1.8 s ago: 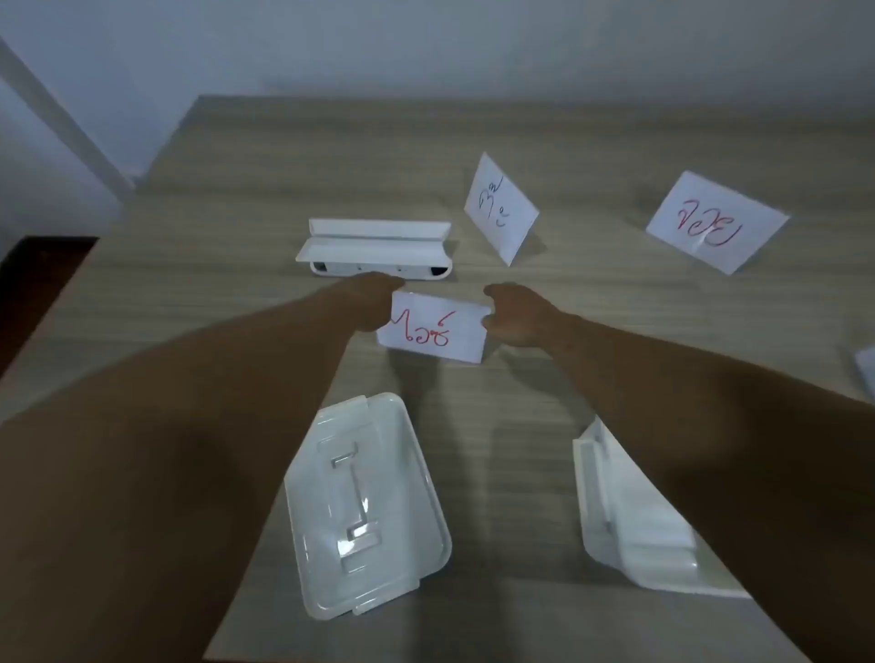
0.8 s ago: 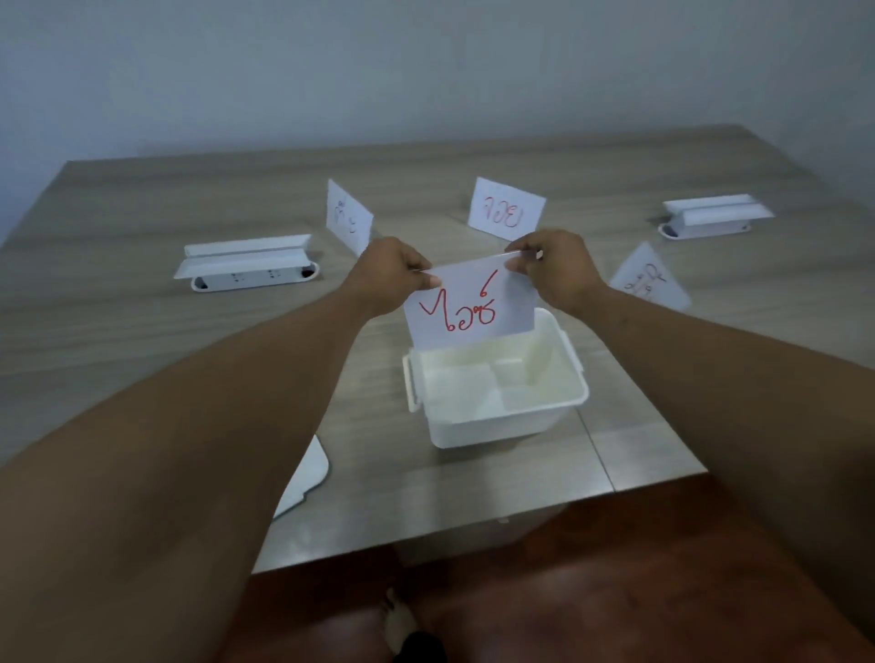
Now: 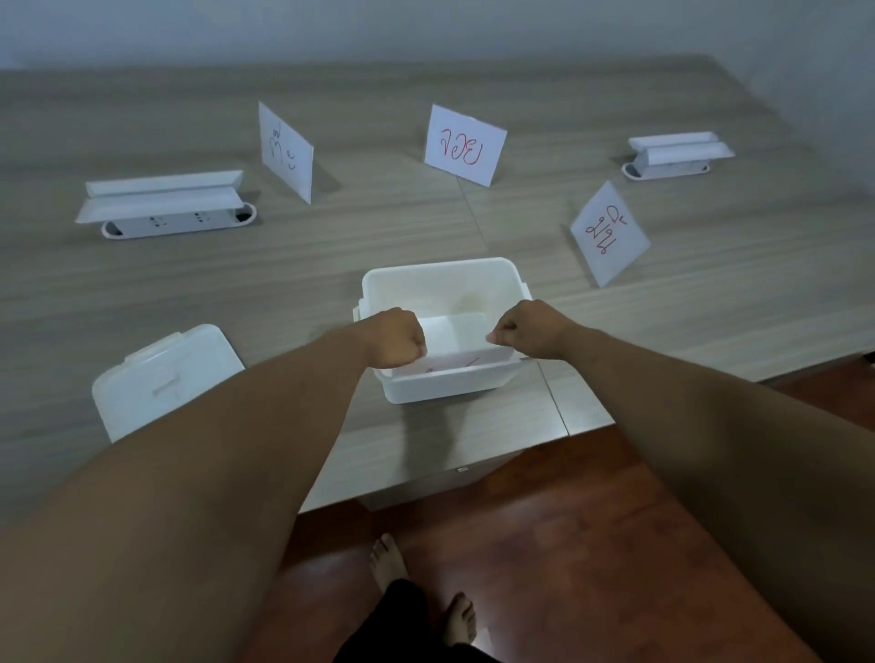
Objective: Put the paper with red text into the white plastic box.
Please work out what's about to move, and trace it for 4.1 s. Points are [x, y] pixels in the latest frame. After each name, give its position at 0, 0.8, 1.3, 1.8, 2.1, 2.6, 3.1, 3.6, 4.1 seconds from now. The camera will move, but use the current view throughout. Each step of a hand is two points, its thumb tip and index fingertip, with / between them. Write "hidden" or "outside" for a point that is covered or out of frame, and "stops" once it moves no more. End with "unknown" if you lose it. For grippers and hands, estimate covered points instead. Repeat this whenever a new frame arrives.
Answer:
white paper card with red text มิ้น: [608, 234] [608, 234] [608, 234] [591, 236] [557, 201] [470, 266] [463, 359] [466, 371] hidden
left hand: [415, 349]/[416, 360] [508, 194]/[502, 186] [591, 198]/[578, 186] [603, 196]/[611, 166] [577, 160]/[567, 151] [453, 235]/[443, 233] [420, 362]/[423, 364] [424, 331]/[412, 333] [336, 197]/[312, 185]
right hand: [492, 339]/[518, 352] [636, 214]/[635, 220] [664, 236]/[657, 241] [650, 234]/[643, 241] [623, 191]/[617, 186] [534, 231]/[527, 224] [510, 350]/[503, 345] [521, 317]/[511, 333] [471, 208]/[461, 188]

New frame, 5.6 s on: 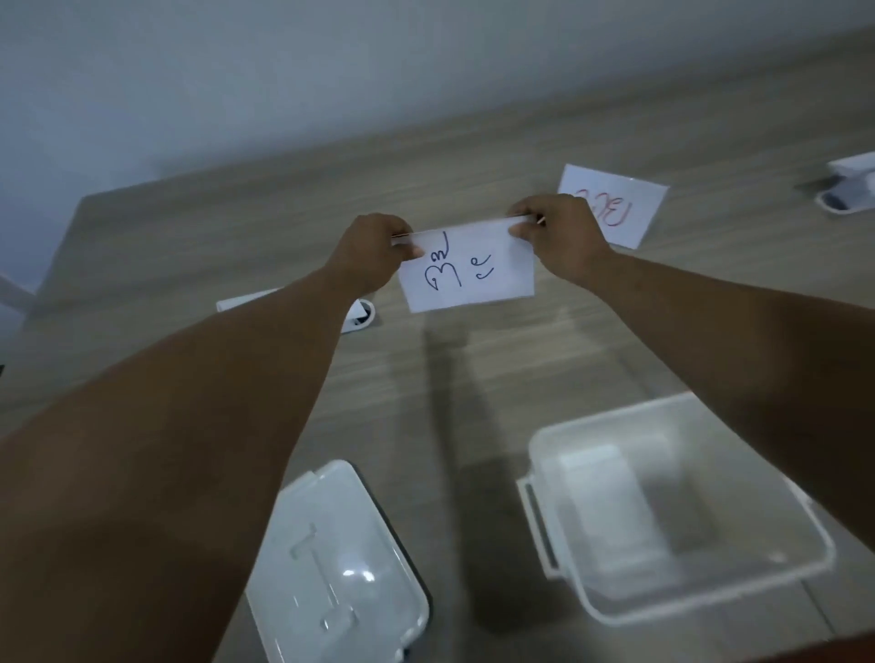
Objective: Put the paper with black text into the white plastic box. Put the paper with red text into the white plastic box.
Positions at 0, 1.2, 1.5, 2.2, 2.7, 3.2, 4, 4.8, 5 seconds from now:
white paper card with black text: [466, 264] [686, 562] hidden hidden hidden hidden hidden hidden hidden
white paper card with red text จอย: [612, 206] [612, 206] [612, 206] [612, 206] [618, 207] [640, 202] [735, 420] [704, 573] hidden
left hand: [418, 250]/[407, 249] [653, 569]/[624, 599] [652, 426]/[616, 458] [635, 208]/[609, 191] [591, 182]/[591, 153] [615, 181]/[604, 176] [706, 407]/[672, 391] [639, 561]/[633, 570] [528, 523]/[511, 511]
right hand: [518, 229]/[513, 219] [775, 554]/[775, 550] [799, 471]/[791, 471] [749, 199]/[734, 185] [652, 196]/[644, 188] [687, 176]/[673, 175] [811, 362]/[792, 337] [749, 527]/[723, 504] [668, 477]/[646, 451]

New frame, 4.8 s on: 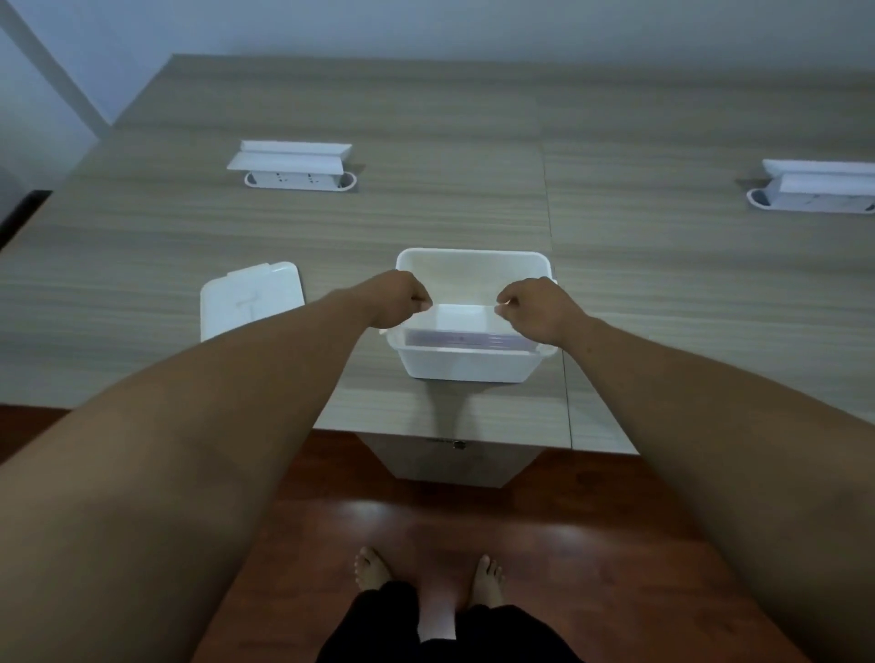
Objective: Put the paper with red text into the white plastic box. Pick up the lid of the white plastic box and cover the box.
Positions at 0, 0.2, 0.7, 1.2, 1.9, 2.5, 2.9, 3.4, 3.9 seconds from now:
white plastic box lid: [252, 299] [252, 299] [252, 299] [166, 280] [345, 146] [545, 146] [505, 159] [469, 278] [466, 282]
left hand: [424, 305]/[423, 318] [358, 251]/[358, 258] [182, 281]/[183, 288] [192, 319]/[200, 320] [350, 242]/[353, 200] [468, 174]/[463, 173] [420, 164]/[410, 142] [399, 282]/[382, 296] [407, 290]/[396, 296]
right hand: [500, 306]/[500, 303] [451, 250]/[452, 244] [306, 270]/[309, 265] [290, 301]/[293, 306] [460, 183]/[465, 179] [658, 187]/[633, 204] [613, 192]/[606, 187] [557, 280]/[551, 285] [550, 285]/[544, 304]

